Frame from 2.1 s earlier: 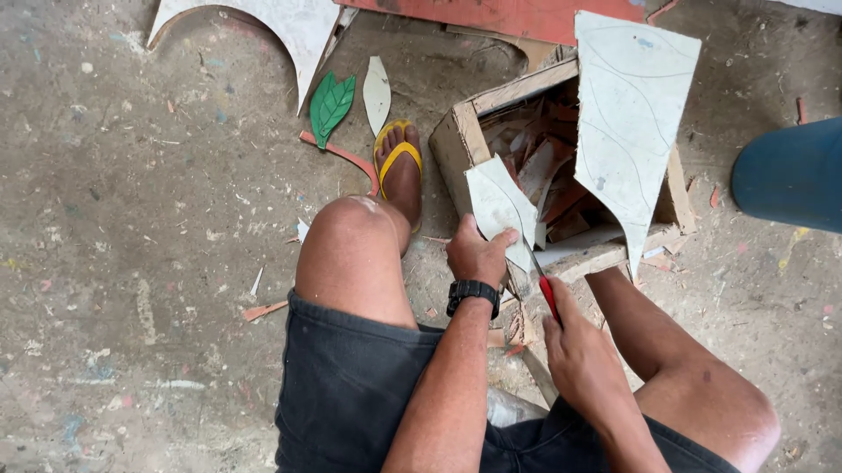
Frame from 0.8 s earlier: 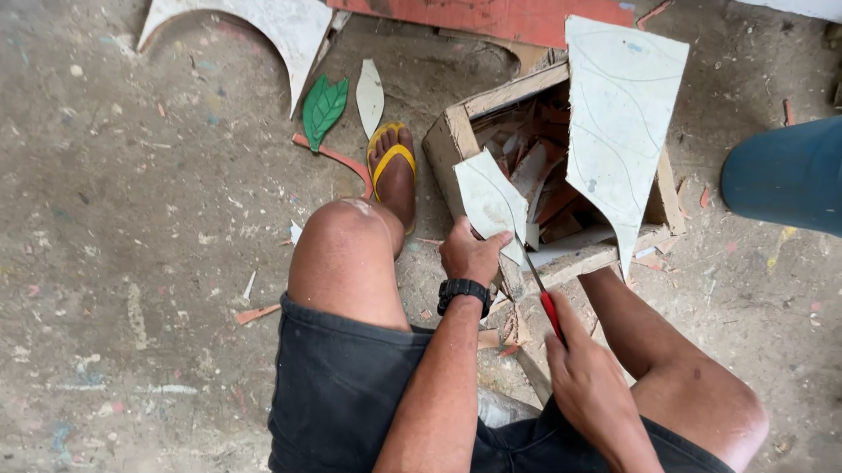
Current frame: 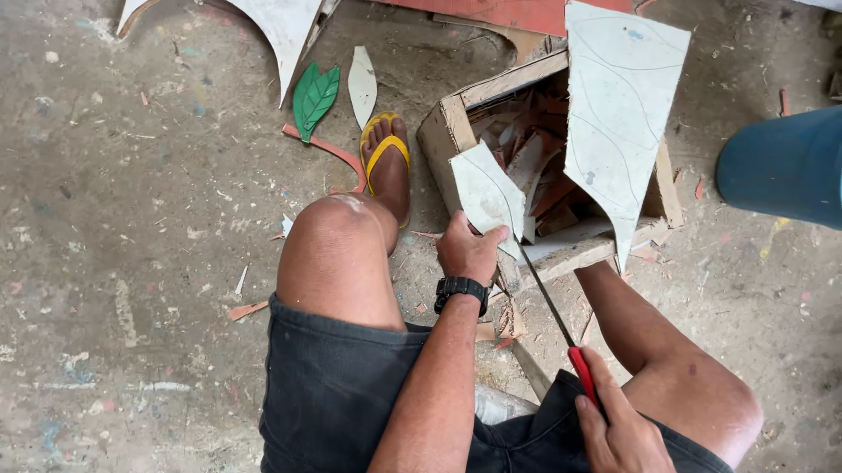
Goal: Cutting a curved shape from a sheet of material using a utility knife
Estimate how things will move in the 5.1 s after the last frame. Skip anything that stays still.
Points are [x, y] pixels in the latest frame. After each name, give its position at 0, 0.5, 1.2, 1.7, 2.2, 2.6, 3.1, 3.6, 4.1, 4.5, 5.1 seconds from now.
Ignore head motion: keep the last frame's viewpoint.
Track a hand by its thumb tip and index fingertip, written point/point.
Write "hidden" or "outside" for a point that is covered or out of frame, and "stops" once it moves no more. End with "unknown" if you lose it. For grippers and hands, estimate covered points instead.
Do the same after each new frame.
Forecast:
red-handled hand saw: [566, 334] [555, 312] [568, 336] [548, 304] [533, 280] [564, 348] [526, 263] [529, 271] [544, 320] [527, 273] [526, 273]
right hand: [585, 397]/[591, 342] [569, 369]/[571, 317] [587, 396]/[590, 343] [560, 353]/[557, 306] [539, 320]/[542, 279] [584, 412]/[585, 359] [531, 300]/[538, 262] [536, 306]/[531, 275] [552, 369]/[557, 326] [530, 312]/[536, 268] [523, 313]/[532, 267]

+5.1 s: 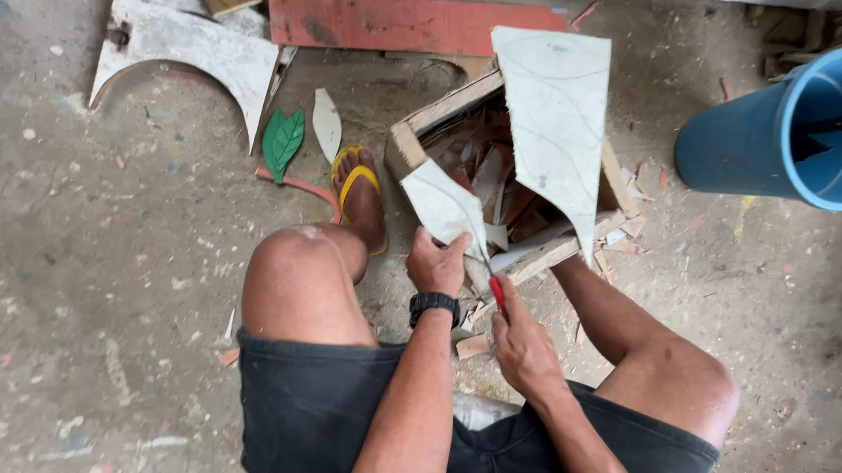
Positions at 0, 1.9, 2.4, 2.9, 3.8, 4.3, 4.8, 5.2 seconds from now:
red-handled hand saw: [492, 277] [767, 304] [763, 296] [760, 289] [759, 297] [744, 288] [760, 288] [751, 286]
small leaf-shaped plywood piece: [445, 206] [504, 115] [243, 193] [282, 198] [306, 141] stops
large white sheet with traced curves: [556, 121] [556, 121] [556, 121] [556, 121] [556, 121] [558, 114] [513, 233] [493, 224]
left hand: [468, 235]/[444, 241] [508, 267]/[466, 207] [225, 314]/[163, 282] [293, 264]/[230, 241] [560, 199]/[527, 188] [527, 171]/[501, 161] [459, 248]/[465, 239] [430, 244]/[427, 231]
right hand: [493, 316]/[498, 271] [723, 364]/[772, 334] unknown

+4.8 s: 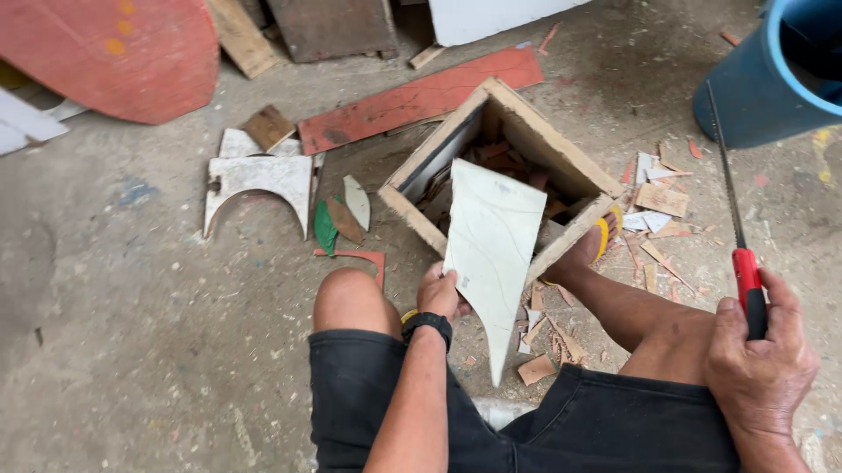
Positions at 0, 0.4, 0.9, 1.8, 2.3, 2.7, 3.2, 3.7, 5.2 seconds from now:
red-handled hand saw: [737, 230] [722, 231] [707, 231] [483, 275] [478, 273] [481, 273] [482, 278] [483, 279] [462, 263]
left hand: [453, 273]/[459, 264] [438, 277]/[438, 267] [443, 255]/[451, 268] [448, 258]/[446, 260] [437, 250]/[446, 263] [437, 247]/[446, 270] stops
right hand: [733, 306]/[768, 270] [718, 310]/[752, 275] [712, 309]/[742, 271] [510, 326]/[510, 285] [505, 325]/[503, 282] [508, 324]/[505, 282] [507, 327]/[505, 287] [509, 327]/[506, 286] [479, 292]/[473, 263]

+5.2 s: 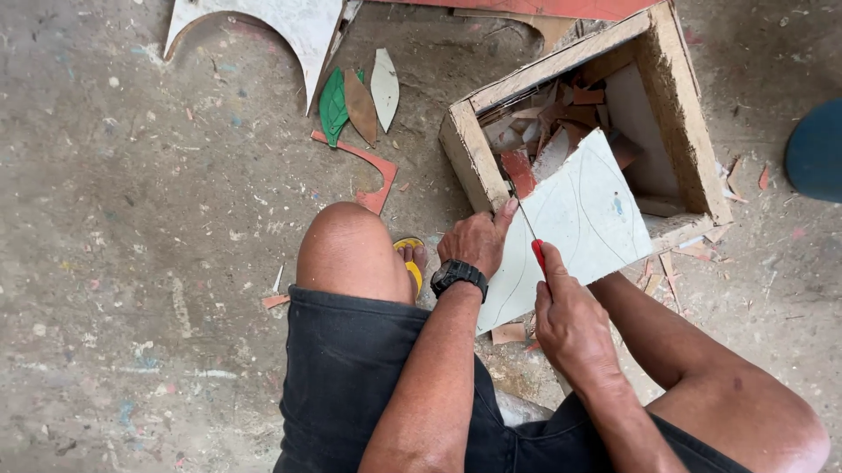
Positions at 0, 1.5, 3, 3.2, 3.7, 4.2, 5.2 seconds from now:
red-handled hand saw: [534, 239] [562, 289] [547, 261] [544, 260] [556, 272] [534, 236] [531, 229]
left hand: [512, 200]/[492, 228] [511, 203]/[493, 231] [532, 264]/[499, 232] [536, 265]/[499, 237] [536, 253]/[495, 236] [527, 246]/[492, 236] [532, 248]/[493, 236]
right hand: [546, 283]/[545, 242] [579, 359]/[586, 307] [563, 317]/[564, 264] [556, 312]/[555, 262] [577, 334]/[575, 279] [550, 284]/[545, 240] [545, 273]/[545, 231]

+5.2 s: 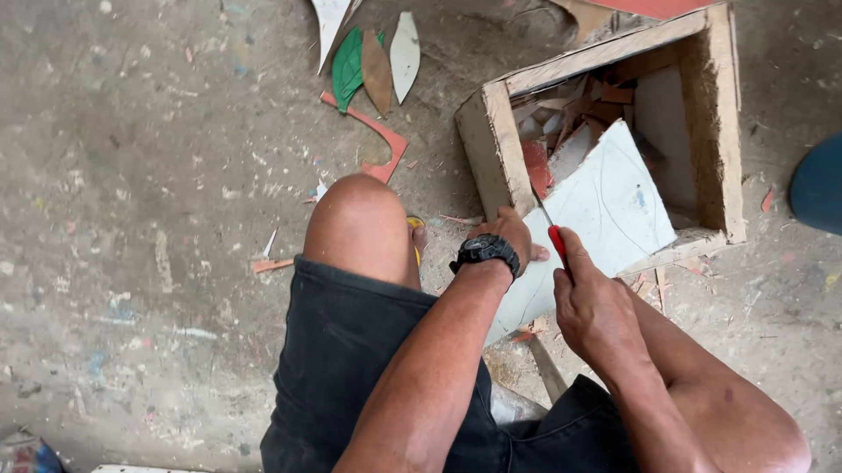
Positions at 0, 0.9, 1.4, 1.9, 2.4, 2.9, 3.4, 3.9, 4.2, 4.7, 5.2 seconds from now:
red-handled hand saw: [551, 226] [588, 285] [592, 305] [583, 292] [555, 244] [541, 211] [595, 269] [588, 308] [577, 294] [567, 262] [557, 252]
right hand: [561, 273]/[565, 230] [605, 365]/[618, 309] [611, 384]/[622, 331] [598, 362]/[600, 310] [562, 298]/[563, 247] [546, 249]/[550, 210] [610, 348]/[622, 290] [603, 389]/[613, 335] [588, 362]/[591, 311] [573, 313]/[577, 264] [562, 303]/[563, 255]

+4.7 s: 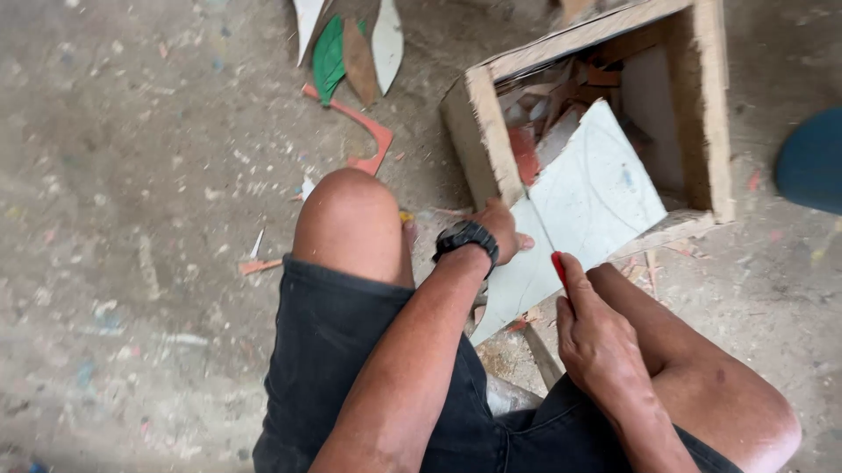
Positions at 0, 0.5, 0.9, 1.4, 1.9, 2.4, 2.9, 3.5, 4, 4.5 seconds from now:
red-handled hand saw: [553, 250] [542, 241] [581, 298] [561, 278] [549, 250] [550, 260] [572, 291] [560, 269] [563, 270] [557, 251]
large white sheet with traced curves: [583, 205] [580, 209] [576, 211] [571, 213] [572, 211] [568, 213] [572, 212] [577, 217] [571, 206] [571, 203]
left hand: [531, 240]/[495, 215] [534, 243]/[492, 215] [531, 245]/[493, 222] [531, 244]/[488, 222] [531, 243]/[489, 219] [532, 245]/[492, 221] [534, 243]/[491, 217] [535, 246]/[491, 220] [525, 220]/[495, 213] [525, 219]/[499, 217]
right hand: [561, 301]/[563, 251] [549, 292]/[549, 243] [602, 376]/[606, 319] [572, 340]/[565, 290] [557, 305]/[557, 251] [558, 313]/[557, 262] [590, 358]/[581, 297] [570, 330]/[576, 280] [571, 335]/[579, 284] [566, 308]/[572, 256]

